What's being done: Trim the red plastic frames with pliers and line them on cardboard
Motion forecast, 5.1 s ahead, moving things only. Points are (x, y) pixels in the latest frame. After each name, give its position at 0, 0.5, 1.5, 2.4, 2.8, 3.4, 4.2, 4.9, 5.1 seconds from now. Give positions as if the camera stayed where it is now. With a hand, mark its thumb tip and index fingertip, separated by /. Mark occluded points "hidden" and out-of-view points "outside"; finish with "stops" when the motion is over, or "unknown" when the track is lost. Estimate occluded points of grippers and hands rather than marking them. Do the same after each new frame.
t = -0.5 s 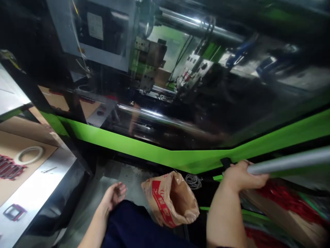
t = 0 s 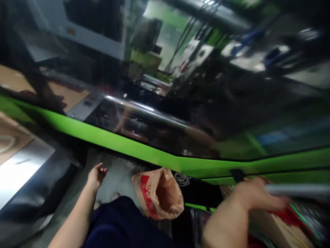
small metal pliers with yellow grip: (32, 156) (32, 156) outside outside outside outside outside outside outside
left hand: (103, 165)/(103, 164) outside outside outside outside outside outside outside outside

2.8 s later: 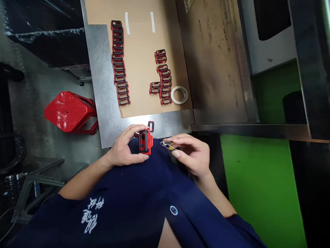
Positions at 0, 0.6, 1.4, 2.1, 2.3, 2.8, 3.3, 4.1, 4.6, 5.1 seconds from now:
small metal pliers with yellow grip: (168, 145) (161, 154) (161, 155) (160, 155) (161, 148) (163, 140) (168, 139) (169, 132) (167, 131) (162, 146)
red and black plastic frame: (145, 141) (149, 148) (148, 149) (149, 147) (147, 145) (124, 108) stops
red and black plastic frame: (151, 126) (151, 126) (151, 126) (151, 126) (151, 126) (151, 126) (151, 126) (145, 122) (142, 125) (149, 137)
left hand: (147, 155)/(148, 127) (151, 162)/(153, 129) (151, 163)/(152, 129) (149, 163)/(148, 128) (148, 163)/(146, 130) (130, 109)/(118, 106) (149, 128)/(150, 115) (145, 129)/(148, 118) (142, 132)/(147, 122) (147, 151)/(150, 125)
right hand: (170, 151)/(170, 143) (157, 160)/(159, 160) (157, 161)/(157, 159) (158, 161)/(155, 159) (163, 153)/(162, 152) (165, 145)/(166, 143) (169, 144)/(168, 143) (170, 136)/(169, 134) (168, 135)/(167, 134) (161, 153)/(162, 152)

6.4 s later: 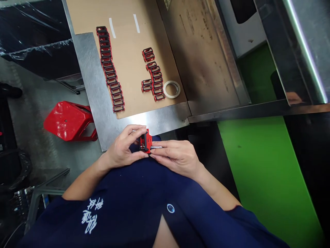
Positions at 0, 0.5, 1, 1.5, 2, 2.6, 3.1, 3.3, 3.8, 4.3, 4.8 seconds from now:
small metal pliers with yellow grip: (156, 148) (154, 145) (161, 122) (158, 121) (150, 139) (152, 144) (161, 121) (160, 120) stops
red and black plastic frame: (145, 141) (145, 140) (132, 127) (127, 117) (137, 128) (138, 134) (128, 114) (125, 70) (119, 34) (113, 31) (111, 29)
left hand: (148, 154)/(150, 129) (146, 154)/(146, 128) (139, 146)/(132, 121) (133, 141)/(126, 116) (141, 148)/(137, 120) (144, 152)/(144, 125) (135, 125)/(127, 107) (132, 80)/(125, 71) (124, 40)/(115, 38) (119, 35)/(111, 31) (120, 38)/(109, 28)
right hand: (154, 155)/(152, 153) (155, 152)/(150, 152) (162, 125)/(164, 123) (158, 123)/(160, 121) (148, 145)/(147, 144) (150, 150)/(148, 148) (163, 125)/(164, 124) (161, 120)/(162, 121) stops

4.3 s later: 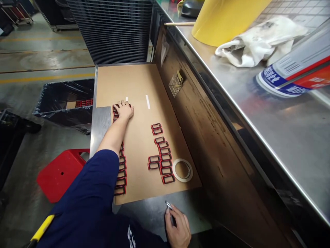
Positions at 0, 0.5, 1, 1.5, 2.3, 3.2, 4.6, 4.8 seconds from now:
small metal pliers with yellow grip: (169, 205) (169, 205) (169, 204) (168, 204) (167, 204) (167, 201) outside outside
red and black plastic frame: (153, 166) (153, 166) (153, 166) (153, 166) (153, 166) (153, 166) outside outside
left hand: (133, 106)/(127, 102) (133, 110)/(126, 102) (129, 117)/(121, 109) (132, 124)/(125, 115) (118, 141)/(105, 133) (146, 163)/(148, 155) outside outside
right hand: (169, 212)/(169, 211) (169, 211)/(169, 211) (168, 210)/(169, 210) (168, 210)/(168, 209) (168, 208)/(168, 209) (167, 206)/(165, 206) outside outside

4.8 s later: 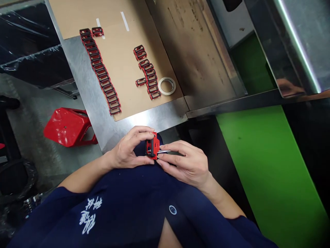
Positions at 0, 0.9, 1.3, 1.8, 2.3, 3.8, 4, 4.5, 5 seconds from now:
small metal pliers with yellow grip: (163, 152) (160, 153) (158, 155) (161, 142) (156, 142) (169, 138) (162, 136) (165, 134) (166, 147)
red and black plastic frame: (153, 147) (149, 147) (149, 147) (133, 136) (134, 124) (99, 36) stops
red and black plastic frame: (141, 82) (141, 82) (141, 82) (141, 82) (141, 82) (142, 80) (138, 80) (155, 131) (155, 140)
left hand: (156, 164)/(158, 135) (151, 166)/(154, 135) (150, 166)/(152, 136) (134, 154)/(132, 123) (136, 132)/(131, 110) (144, 83)/(142, 77) (142, 87)/(142, 81) (155, 145)/(159, 121) (152, 153)/(163, 127)
right hand: (159, 159)/(158, 158) (158, 160)/(155, 158) (158, 160)/(154, 159) (163, 149)/(164, 145) (161, 147)/(158, 144) (166, 138)/(168, 142) (163, 136)/(166, 141) (162, 138)/(160, 139) (161, 153)/(162, 152)

